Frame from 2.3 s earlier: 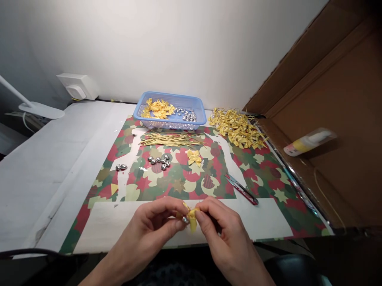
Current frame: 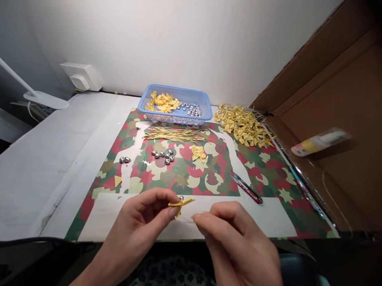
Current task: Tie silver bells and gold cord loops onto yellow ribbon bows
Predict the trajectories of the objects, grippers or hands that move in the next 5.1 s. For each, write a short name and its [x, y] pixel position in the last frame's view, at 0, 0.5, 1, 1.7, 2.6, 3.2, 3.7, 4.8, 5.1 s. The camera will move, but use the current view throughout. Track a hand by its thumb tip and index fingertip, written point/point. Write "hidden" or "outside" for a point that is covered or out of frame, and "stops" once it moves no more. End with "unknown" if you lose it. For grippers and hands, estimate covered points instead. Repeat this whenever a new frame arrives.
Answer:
yellow ribbon bow: [180, 204] [183, 209] [184, 209] [187, 213] [189, 217] [190, 219] [190, 216] [189, 207] [191, 212]
silver bell: [181, 198] [182, 206] [184, 215] hidden hidden hidden hidden [179, 227] [179, 227]
sewing needle with thread: [188, 220] [190, 211] hidden hidden hidden hidden hidden [186, 184] hidden
left hand: [179, 204]/[180, 199] [179, 209]/[185, 209] [170, 212]/[181, 212] [170, 215]/[187, 214] [166, 225]/[183, 230] [174, 224]/[191, 229] [177, 225]/[192, 231] [188, 204]/[184, 207] [189, 207]/[186, 210]
right hand: [211, 224]/[193, 223] [208, 219]/[192, 209] [212, 220]/[192, 211] [210, 219]/[195, 222] [209, 226]/[191, 219] [197, 222]/[190, 231] unknown

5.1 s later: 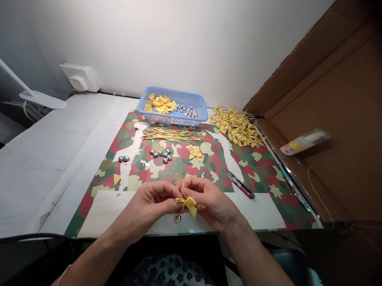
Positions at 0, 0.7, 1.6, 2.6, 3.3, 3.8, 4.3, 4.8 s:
yellow ribbon bow: [188, 204] [185, 212] [183, 204] [185, 214] [185, 219] [180, 224] [175, 213] [183, 215]
silver bell: [178, 218] [183, 220] [188, 204] [181, 224] [182, 226] [174, 228] [173, 218] [180, 206]
left hand: [186, 200]/[184, 203] [185, 209]/[178, 210] [183, 206]/[186, 207] [182, 206]/[180, 211] [180, 217]/[188, 219] [185, 229]/[182, 221] [182, 221]/[178, 189] [188, 236]/[189, 185]
right hand: [181, 188]/[184, 196] [221, 154]/[225, 161] [190, 197]/[185, 207] [223, 181]/[211, 178] [189, 211]/[192, 230] [221, 174]/[213, 174] [215, 174]/[208, 170] [189, 204]/[188, 218]

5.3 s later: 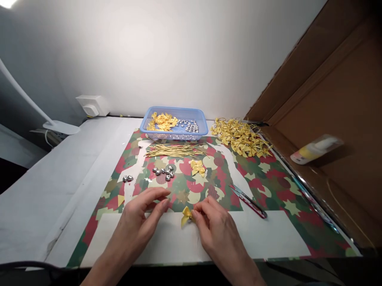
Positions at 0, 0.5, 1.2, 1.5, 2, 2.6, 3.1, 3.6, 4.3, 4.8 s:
gold cord: hidden hidden hidden hidden hidden [182, 152] [197, 228] [181, 239] [179, 243] [176, 251]
left hand: [166, 198]/[171, 194] [167, 174]/[171, 175] [173, 147]/[171, 140] [170, 149]/[169, 142] unknown
right hand: [196, 209]/[194, 219] [216, 196]/[206, 189] [215, 200]/[203, 191] [214, 199]/[202, 191] [213, 200]/[201, 192] [213, 196]/[202, 189] [202, 197]/[193, 199] [195, 217]/[182, 207] [191, 234]/[181, 216] [191, 237]/[175, 220]

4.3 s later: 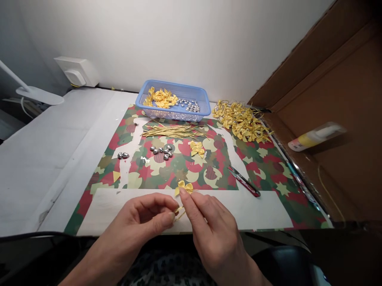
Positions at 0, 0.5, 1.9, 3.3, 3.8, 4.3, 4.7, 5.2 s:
yellow ribbon bow: [184, 188] [184, 188] [184, 188] [187, 188] [192, 196] [196, 202] [194, 203] [200, 196]
gold cord: [178, 215] [176, 223] [181, 234] [190, 212] [200, 216] [203, 229] [199, 228] [197, 228]
left hand: [178, 209]/[178, 208] [179, 213]/[179, 222] [178, 212]/[177, 230] [181, 184]/[186, 183] [188, 189]/[189, 193] [190, 199]/[197, 204] [187, 196]/[195, 203] [189, 199]/[202, 204]
right hand: [191, 208]/[181, 191] [191, 211]/[176, 195] [190, 215]/[182, 228] [201, 194]/[195, 202] [202, 196]/[196, 204] [208, 201]/[200, 212] [207, 204]/[200, 210] [207, 205]/[200, 213]

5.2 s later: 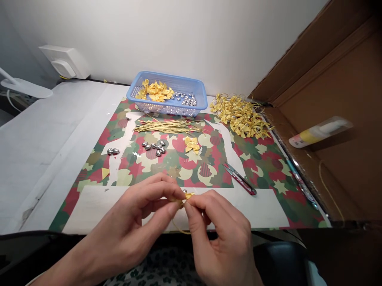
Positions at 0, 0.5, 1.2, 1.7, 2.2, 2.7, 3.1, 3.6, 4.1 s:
yellow ribbon bow: [187, 196] [179, 207] [181, 209] [183, 211] [179, 207] [174, 208] [169, 207] [169, 205] [170, 200]
silver bell: hidden hidden hidden [181, 204] hidden hidden hidden hidden [171, 197]
gold cord: [181, 230] [181, 224] [185, 231] [185, 239] [183, 230] [176, 238] [173, 233] [172, 223] [173, 219]
sewing needle with thread: hidden [196, 194] [199, 197] hidden hidden hidden hidden hidden [186, 195]
left hand: [175, 199]/[189, 204] [174, 203]/[183, 219] [175, 208]/[186, 217] [173, 206]/[183, 220] [170, 210]/[176, 220] [169, 212]/[174, 225] [168, 210]/[175, 226] [165, 206]/[172, 222] [160, 207]/[172, 214]
right hand: [195, 205]/[186, 214] [193, 212]/[181, 216] [197, 213]/[185, 216] [204, 206]/[193, 205] [187, 199]/[181, 214] [193, 206]/[182, 203] [188, 208]/[175, 214] [193, 204]/[182, 211] [197, 210]/[178, 218]

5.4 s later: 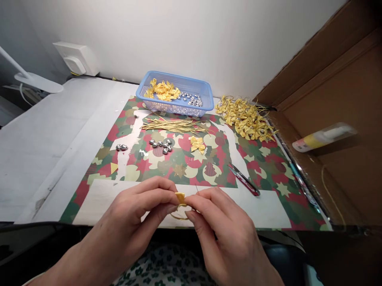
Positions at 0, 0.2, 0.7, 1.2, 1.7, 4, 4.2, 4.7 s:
gold cord: [180, 218] [180, 220] [188, 231] [186, 231] [188, 225] [173, 208] [175, 211] [179, 219]
sewing needle with thread: [197, 188] [196, 188] [204, 188] [195, 190] [196, 189] hidden [178, 210] hidden
left hand: [170, 200]/[183, 208] [171, 200]/[184, 213] [172, 196]/[180, 196] [180, 197]/[190, 197] [179, 209]/[193, 203] [181, 191]/[178, 188] [181, 189]/[179, 186] [181, 193]/[179, 190]
right hand: [196, 209]/[180, 204] [197, 207]/[182, 207] [200, 205]/[190, 210] [201, 206]/[186, 210] [201, 205]/[185, 207] unknown

